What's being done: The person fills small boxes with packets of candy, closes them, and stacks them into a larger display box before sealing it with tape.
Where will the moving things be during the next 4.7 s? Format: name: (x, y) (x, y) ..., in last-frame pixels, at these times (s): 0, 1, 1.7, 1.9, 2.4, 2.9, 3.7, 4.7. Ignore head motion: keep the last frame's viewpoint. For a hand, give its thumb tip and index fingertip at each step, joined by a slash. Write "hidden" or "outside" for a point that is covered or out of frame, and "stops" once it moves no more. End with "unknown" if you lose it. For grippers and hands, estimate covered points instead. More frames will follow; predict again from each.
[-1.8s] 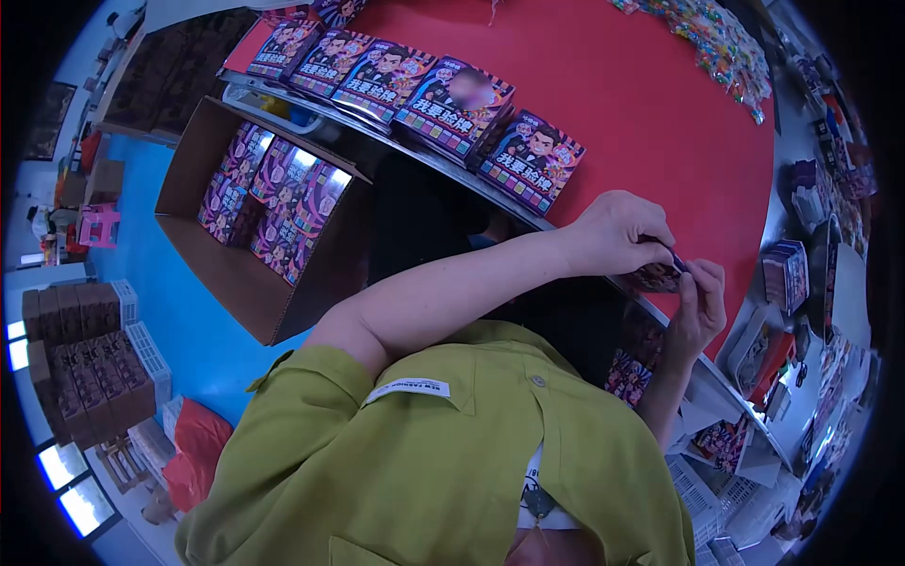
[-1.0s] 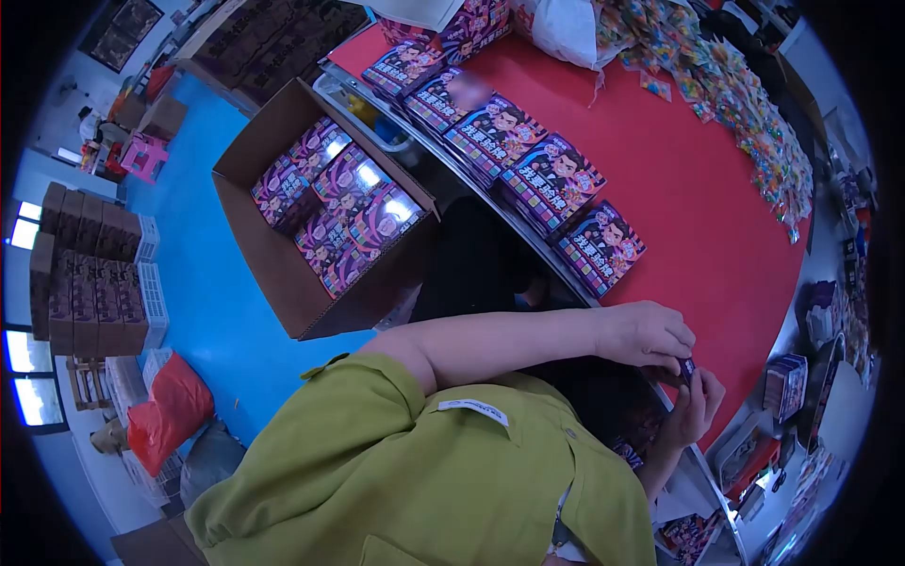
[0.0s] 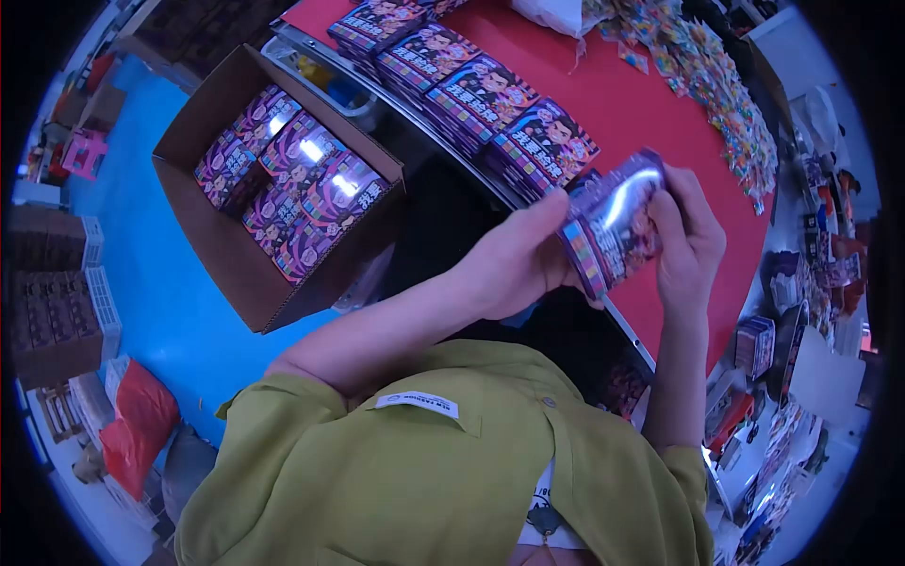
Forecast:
small purple candy box: (617, 224) (430, 46) (430, 46) (430, 46) (430, 46) (430, 46) (430, 46) hidden
small purple candy box: (583, 184) (583, 184) (616, 232) (663, 245) (582, 188) (580, 170) (583, 149) (552, 143)
small purple candy box: hidden hidden hidden (662, 204) (579, 240) (560, 229) (498, 87) (512, 79)
left hand: (557, 191)/(619, 205) (411, 94)/(423, 115) (609, 259)/(600, 241) (612, 219)/(620, 244) (495, 150)/(563, 174) (508, 186)/(523, 145) (487, 101)/(460, 59) (492, 14)/outside
right hand: (655, 198)/(650, 168) (563, 65)/(564, 54) (647, 235)/(651, 215) (683, 252)/(697, 216) (620, 234)/(635, 172) (606, 222)/(622, 146) (624, 165)/(613, 96) (590, 123)/(592, 90)

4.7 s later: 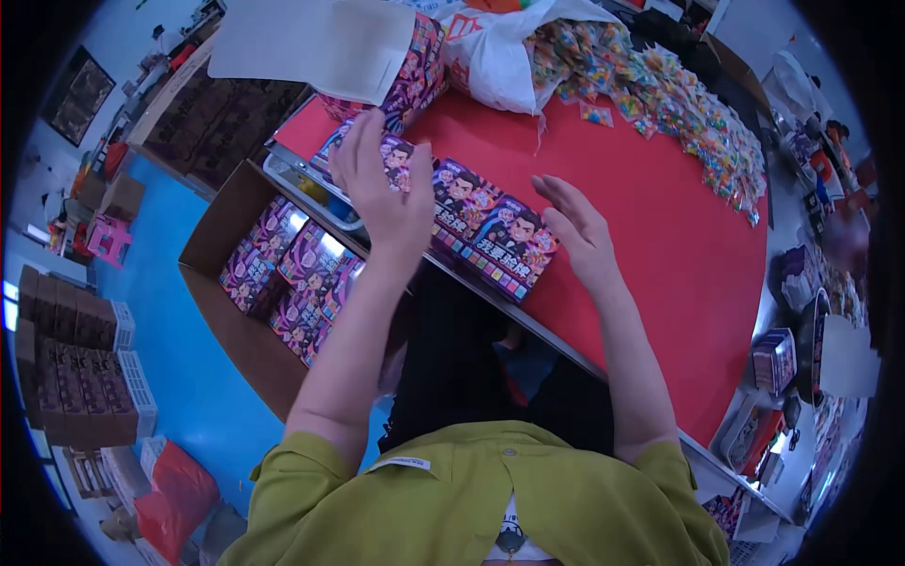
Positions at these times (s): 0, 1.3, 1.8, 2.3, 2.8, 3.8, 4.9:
stack of purple candy boxes: (509, 252) (509, 252) (509, 252) (509, 252) (516, 254) (639, 306) hidden
purple display box with lid: (393, 68) (617, 99) (689, 303) (668, 286) (668, 286) (664, 294) (642, 293)
left hand: (429, 145)/(383, 113) (557, 104)/(561, 99) (655, 335)/(674, 329) (479, 321)/(476, 298) (454, 265)/(489, 262) (614, 259)/(637, 245) (410, 237)/(417, 227)
right hand: (544, 215)/(543, 179) (664, 315)/(664, 298) (739, 368)/(750, 358) (530, 225)/(559, 169) (504, 224)/(526, 234) (615, 311)/(646, 239) (450, 174)/(463, 189)

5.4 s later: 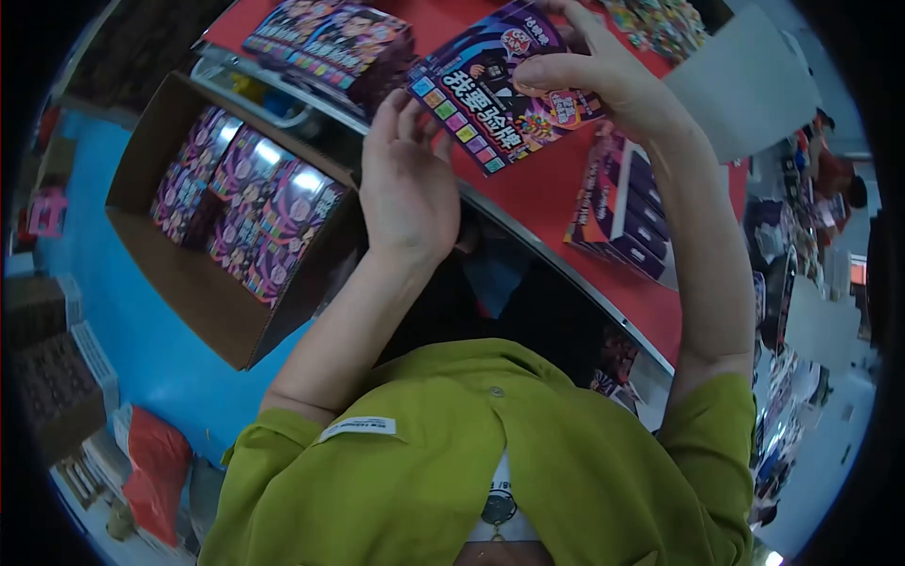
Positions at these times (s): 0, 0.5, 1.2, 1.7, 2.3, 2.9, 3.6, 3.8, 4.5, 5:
stack of purple candy boxes: (502, 88) (706, 136) (706, 146) (650, 136) (640, 160) (647, 159) (655, 157) stops
stack of purple candy boxes: (353, 54) (353, 54) (353, 54) (353, 54) (353, 54) (351, 58) (579, 68) (759, 209) (701, 260) (672, 275)
purple display box with lid: (636, 205) (660, 201) (662, 210) (658, 199) (650, 211) (649, 206) (649, 206) (649, 206) (662, 218) (649, 217)
left hand: (383, 104)/(419, 86) (634, 142)/(608, 129) (653, 195)/(637, 171) (649, 204)/(642, 147) (617, 184)/(604, 127) (300, 82)/(325, 77) (458, 99)/(456, 66) (654, 268)/(674, 219) (631, 264)/(646, 245) (204, 25)/(211, 20)
right hand: (524, 78)/(533, 19) (711, 166)/(746, 101) (723, 166)/(718, 88) (636, 161)/(664, 90) (649, 133)/(650, 114) (353, 36)/(377, 41) (640, 107)/(637, 25) (773, 249)/(801, 153) (699, 302)/(720, 221) (651, 324)/(688, 225)

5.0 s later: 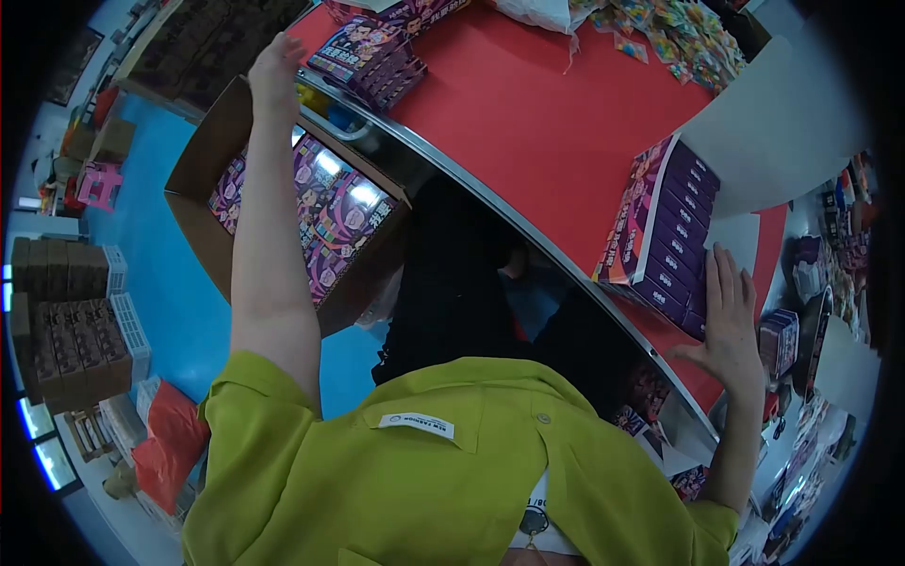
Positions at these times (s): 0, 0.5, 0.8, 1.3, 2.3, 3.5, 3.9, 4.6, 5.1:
stack of purple candy boxes: (365, 64) (454, 87) (487, 102) (470, 106) (792, 236) (729, 227) (744, 259) stops
purple display box with lid: (676, 241) (676, 241) (676, 241) (676, 241) (703, 251) (700, 255) (697, 254) (703, 278) (699, 276)
left hand: (274, 38)/(280, 34) (407, 52)/(413, 61) (431, 73)/(443, 78) (412, 90)/(426, 74) (705, 310)/(726, 256) (716, 188)/(717, 149) (674, 152)/(663, 139) (701, 257)/(704, 182) (698, 259)/(704, 186)
right hand: (676, 353)/(715, 254) (716, 272)/(738, 172) (492, 68)/(514, 77) (457, 91)/(475, 82) (741, 256)/(793, 184) (693, 249)/(736, 192) (741, 264)/(764, 225) (693, 283)/(746, 262) (684, 295)/(727, 259)

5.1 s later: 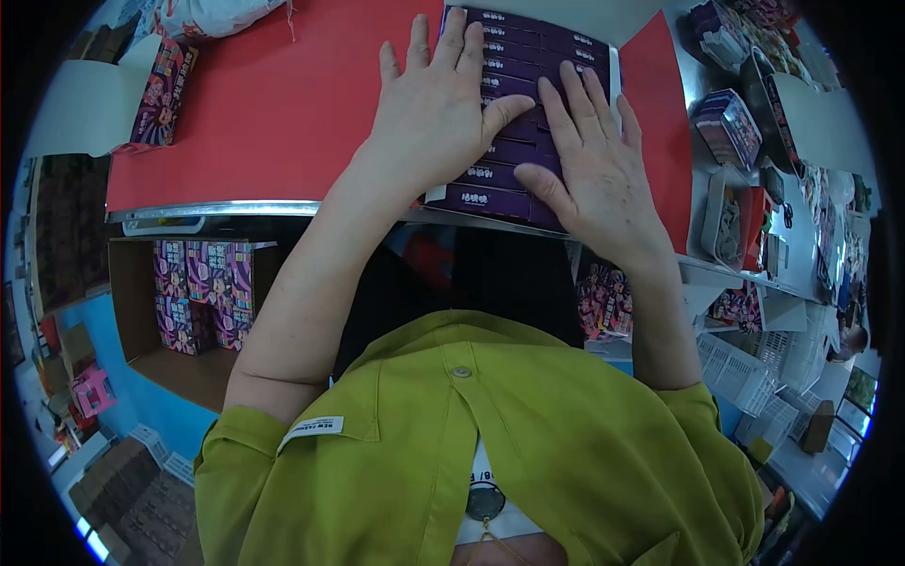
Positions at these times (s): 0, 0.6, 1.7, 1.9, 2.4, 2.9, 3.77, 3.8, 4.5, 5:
purple display box with lid: (526, 125) (530, 117) (525, 143) (525, 141) (527, 136) (529, 135) (527, 145) stops
left hand: (520, 104)/(469, 23) (446, 13)/outside (510, 234)/(502, 120) (495, 215)/(508, 123) (501, 210)/(509, 131) (501, 203)/(510, 145) (493, 216)/(517, 175) (491, 217)/(516, 176) (452, 209)/(488, 185) (441, 219)/(464, 198)
right hand: (519, 160)/(560, 79) (624, 51)/(627, 23) (534, 245)/(549, 146) (537, 226)/(539, 151) (547, 222)/(536, 167) (574, 219)/(550, 180) (579, 228)/(558, 188) (580, 228)/(559, 189) (584, 229)/(567, 201) (567, 237)/(554, 201)

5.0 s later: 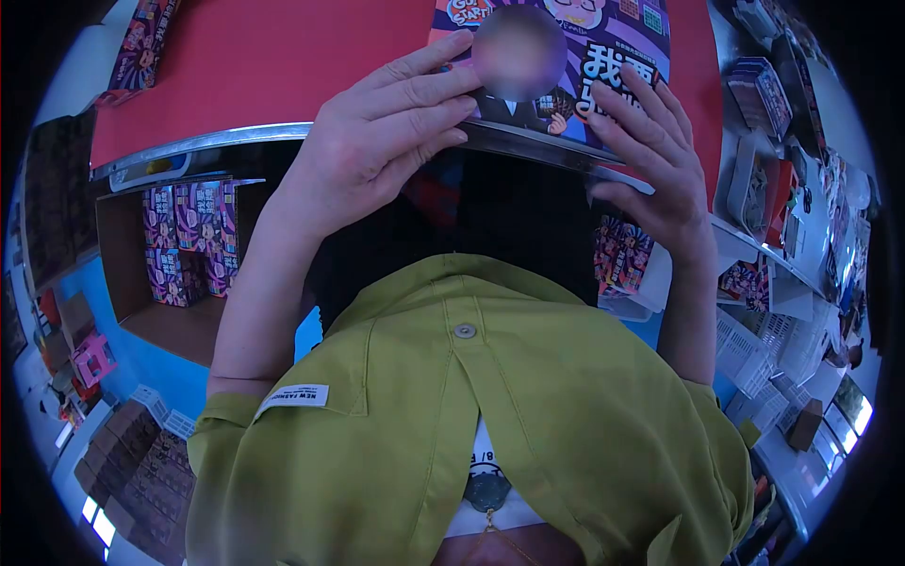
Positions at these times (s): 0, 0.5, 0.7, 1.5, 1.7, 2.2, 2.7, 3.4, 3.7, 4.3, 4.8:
purple display box with lid: (549, 64) (546, 51) (545, 38) (648, 79) (644, 81) (637, 78) (632, 59) stops
strip of clear tape: hidden hidden hidden hidden hidden hidden hidden (782, 228) (787, 222) (775, 247) (764, 245)
left hand: (449, 130)/(479, 104) (455, 125)/(474, 101) (465, 74)/(464, 5) (645, 39)/outside (662, 55)/outside (701, 104)/(721, 62) (767, 167)/(790, 161) (782, 189)/(811, 196) (774, 182)/(797, 178) (768, 196)/(781, 186) (773, 218)/(778, 207)
right hand: (598, 167)/(587, 121) (552, 138)/(566, 113) (578, 151)/(602, 93) (678, 170)/(703, 128) (683, 173)/(698, 147) (682, 188)/(696, 173) (777, 250)/(777, 244) (792, 238)/(779, 227) (794, 236)/(781, 226) (777, 261)/(775, 254) (767, 253)/(765, 247)

